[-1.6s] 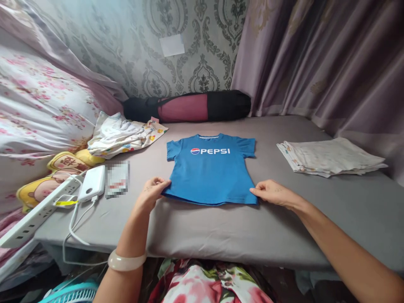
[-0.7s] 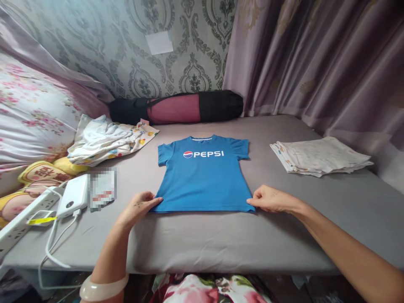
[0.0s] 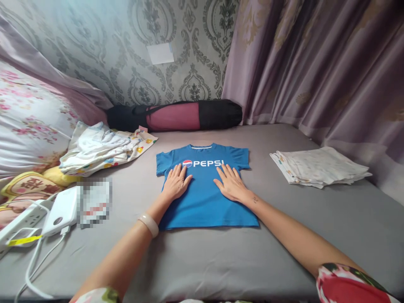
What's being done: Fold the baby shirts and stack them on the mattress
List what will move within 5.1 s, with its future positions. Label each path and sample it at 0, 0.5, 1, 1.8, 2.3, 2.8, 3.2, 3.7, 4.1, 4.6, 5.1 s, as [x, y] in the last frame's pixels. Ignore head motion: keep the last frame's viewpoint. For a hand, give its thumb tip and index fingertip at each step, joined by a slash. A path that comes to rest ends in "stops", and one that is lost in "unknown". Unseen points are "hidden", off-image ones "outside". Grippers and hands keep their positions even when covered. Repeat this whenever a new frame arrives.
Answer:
left hand: [191, 177]/[186, 166] [192, 161]/[187, 160] [192, 155]/[187, 149] [192, 155]/[187, 149] [200, 151]/[196, 145] [227, 159]/[226, 152] [228, 158]/[228, 151] [240, 145]/[240, 151] [234, 146]/[231, 146] [225, 145]/[222, 145] [213, 152]/[210, 145]
right hand: [214, 180]/[217, 168] [212, 159]/[215, 156] [208, 153]/[212, 147] [231, 155]/[234, 151] [242, 155]/[242, 149] [245, 154]/[246, 152] [246, 153]/[247, 150] [240, 150]/[239, 151] [246, 176]/[245, 177] [242, 204]/[239, 192] [228, 200]/[226, 201]

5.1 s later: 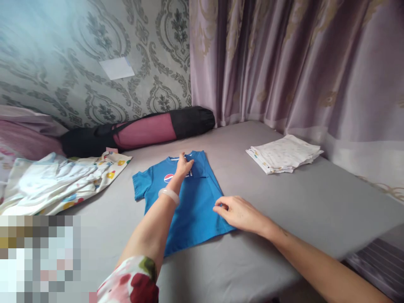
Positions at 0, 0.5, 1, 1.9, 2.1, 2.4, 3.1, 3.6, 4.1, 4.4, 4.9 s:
right hand: [215, 207]/[214, 208] [213, 209]/[212, 202] [220, 204]/[215, 204] [206, 190]/[205, 178] [202, 189]/[203, 176] [202, 163]/[200, 157] [197, 161]/[199, 154] [200, 168]/[200, 160] [215, 184]/[211, 183] [224, 213]/[235, 223] [226, 220]/[242, 226]

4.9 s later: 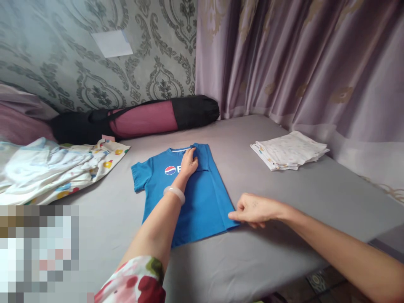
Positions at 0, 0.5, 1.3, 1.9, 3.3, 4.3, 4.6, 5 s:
left hand: [195, 158]/[197, 148] [196, 158]/[199, 148] [201, 153]/[204, 152] [190, 157]/[191, 149] [193, 239]/[195, 223] [195, 213]/[194, 205] [172, 222]/[170, 205] [177, 219]/[172, 201]
right hand: [230, 215]/[247, 222] [207, 155]/[203, 149] [211, 147]/[205, 145] [195, 152]/[199, 145] [216, 201]/[216, 201] [233, 210]/[226, 218] [236, 210]/[227, 217] [203, 207]/[203, 187]

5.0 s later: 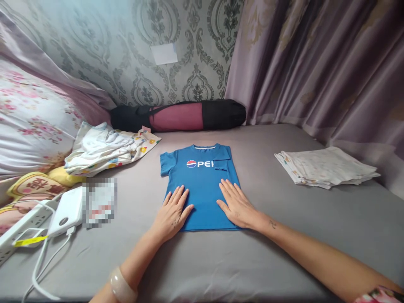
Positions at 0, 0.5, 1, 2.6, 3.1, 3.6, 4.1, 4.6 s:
left hand: [192, 207]/[190, 191] [182, 206]/[181, 192] [161, 199]/[164, 197] [162, 202]/[162, 207] [164, 209]/[164, 215] [187, 208]/[184, 212] [180, 176]/[182, 180] [186, 156]/[191, 152]
right hand: [217, 202]/[219, 185] [214, 156]/[219, 148] [208, 150]/[212, 145] unknown

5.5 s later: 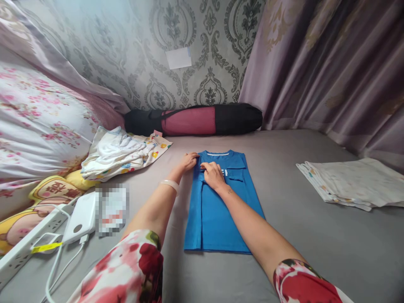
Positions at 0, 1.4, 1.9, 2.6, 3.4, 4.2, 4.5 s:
left hand: [195, 159]/[200, 157] [186, 175]/[190, 166] [192, 179]/[195, 174] [188, 181]/[193, 176] [206, 166]/[205, 161] [209, 176]/[204, 167] [211, 182]/[206, 171]
right hand: [207, 171]/[199, 166] [191, 164]/[195, 158] [194, 162]/[197, 154] [194, 169]/[198, 160] [229, 160]/[232, 153] [233, 175]/[235, 165] [231, 183]/[234, 171]

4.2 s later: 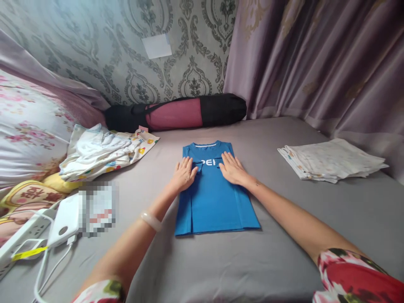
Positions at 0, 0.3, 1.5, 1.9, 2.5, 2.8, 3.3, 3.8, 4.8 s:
blue Pepsi baby shirt: [212, 185] [212, 185] [212, 185] [212, 185] [211, 186] [211, 182] [210, 177] stops
left hand: [197, 167]/[193, 159] [200, 172]/[194, 163] [193, 235]/[188, 214] [190, 236]/[193, 227] [178, 229]/[190, 218] [183, 221]/[188, 212] [186, 198]/[189, 194] [185, 195]/[184, 190] [203, 217]/[208, 198]
right hand: [220, 163]/[222, 154] [219, 171]/[221, 161] [245, 232]/[239, 213] [246, 229]/[243, 225] [264, 229]/[239, 214] [251, 217]/[239, 213] [245, 195]/[236, 190] [245, 193]/[241, 187] [218, 223]/[210, 202]

